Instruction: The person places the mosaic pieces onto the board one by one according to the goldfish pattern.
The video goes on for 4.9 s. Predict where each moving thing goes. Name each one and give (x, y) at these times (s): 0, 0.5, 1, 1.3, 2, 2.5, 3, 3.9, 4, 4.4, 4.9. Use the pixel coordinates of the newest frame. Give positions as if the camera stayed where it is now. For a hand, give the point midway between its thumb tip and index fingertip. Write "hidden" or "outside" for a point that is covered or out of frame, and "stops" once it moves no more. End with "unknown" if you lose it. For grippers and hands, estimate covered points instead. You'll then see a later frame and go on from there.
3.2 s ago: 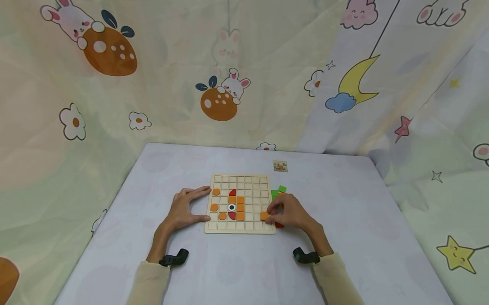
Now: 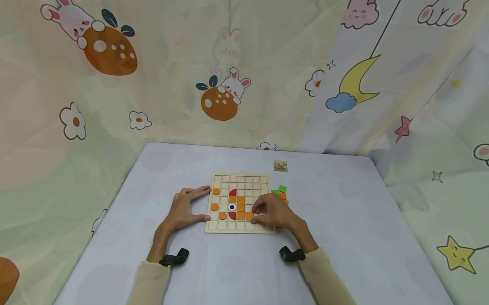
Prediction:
orange square tile: hidden hidden hidden (285, 204) (284, 203) (284, 203) (283, 204) (281, 205) (280, 205) (277, 205) (271, 205)
right hand: (253, 219) (263, 215) (279, 212) (284, 209) (289, 206) (289, 206) (289, 207) (285, 207) (285, 207) (281, 208) (276, 208)

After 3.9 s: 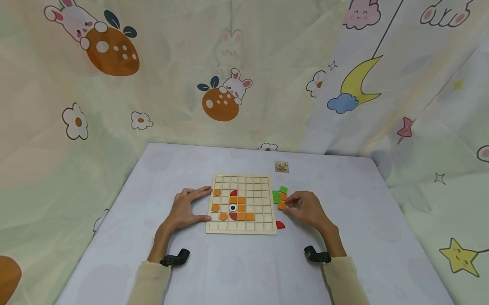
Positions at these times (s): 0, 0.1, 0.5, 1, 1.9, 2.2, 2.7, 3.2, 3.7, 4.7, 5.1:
orange square tile: (282, 206) (281, 206) (278, 206) (271, 206) (263, 208) (259, 209) (256, 208) (254, 209) stops
right hand: (286, 208) (286, 208) (282, 209) (277, 209) (268, 211) (264, 211) (260, 210) (258, 211) (256, 210) (254, 210) (262, 207)

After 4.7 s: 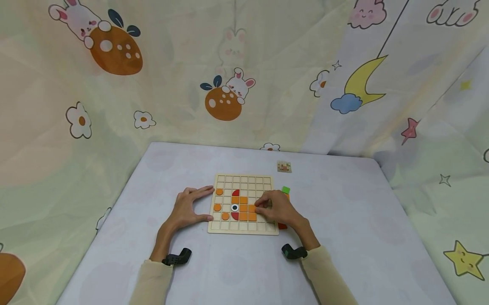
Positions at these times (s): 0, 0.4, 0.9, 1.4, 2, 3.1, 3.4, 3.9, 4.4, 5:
orange square tile: hidden hidden (285, 198) (285, 197) (286, 199) (288, 201) (287, 201) (286, 199) (282, 200) (275, 200)
right hand: (257, 210) (264, 208) (283, 203) (289, 200) (290, 201) (292, 203) (292, 203) (291, 202) (287, 202) (279, 203)

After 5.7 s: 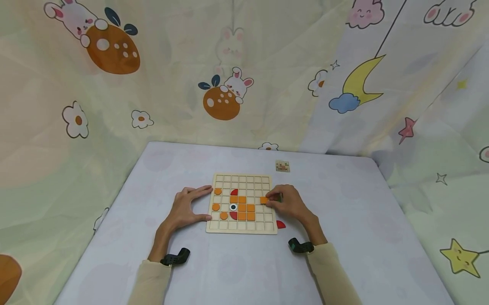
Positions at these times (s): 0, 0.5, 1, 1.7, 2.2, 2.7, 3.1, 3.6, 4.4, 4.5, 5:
orange square tile: (264, 200) (259, 200) (256, 201) (253, 200) stops
right hand: (268, 202) (263, 202) (259, 202) (256, 201) (255, 201) (256, 201) (255, 201) (258, 202) (277, 212) (279, 215) (282, 226)

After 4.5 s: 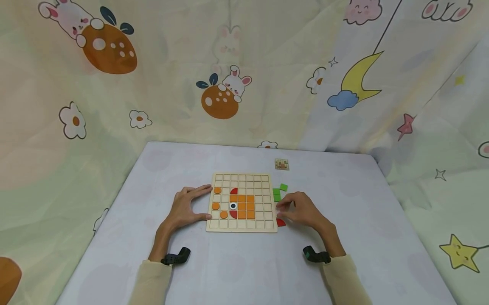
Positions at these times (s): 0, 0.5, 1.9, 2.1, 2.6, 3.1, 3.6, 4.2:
red quarter-circle tile: (280, 223) (280, 222) (280, 220) (281, 218) (276, 214) (267, 211) (261, 210) (260, 211)
right hand: (279, 213) (282, 224) (281, 223) (281, 222) (276, 218) (267, 216) (261, 214) (260, 214)

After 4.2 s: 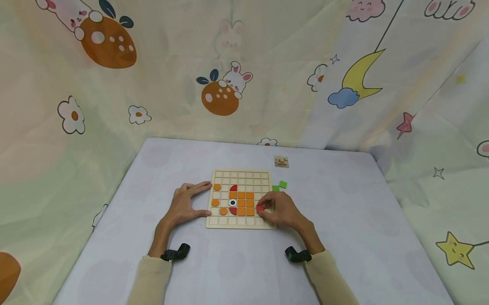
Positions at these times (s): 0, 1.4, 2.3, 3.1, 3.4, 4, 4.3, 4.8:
right hand: (260, 212) (263, 215) (261, 213) (259, 212) (267, 206) (279, 198) stops

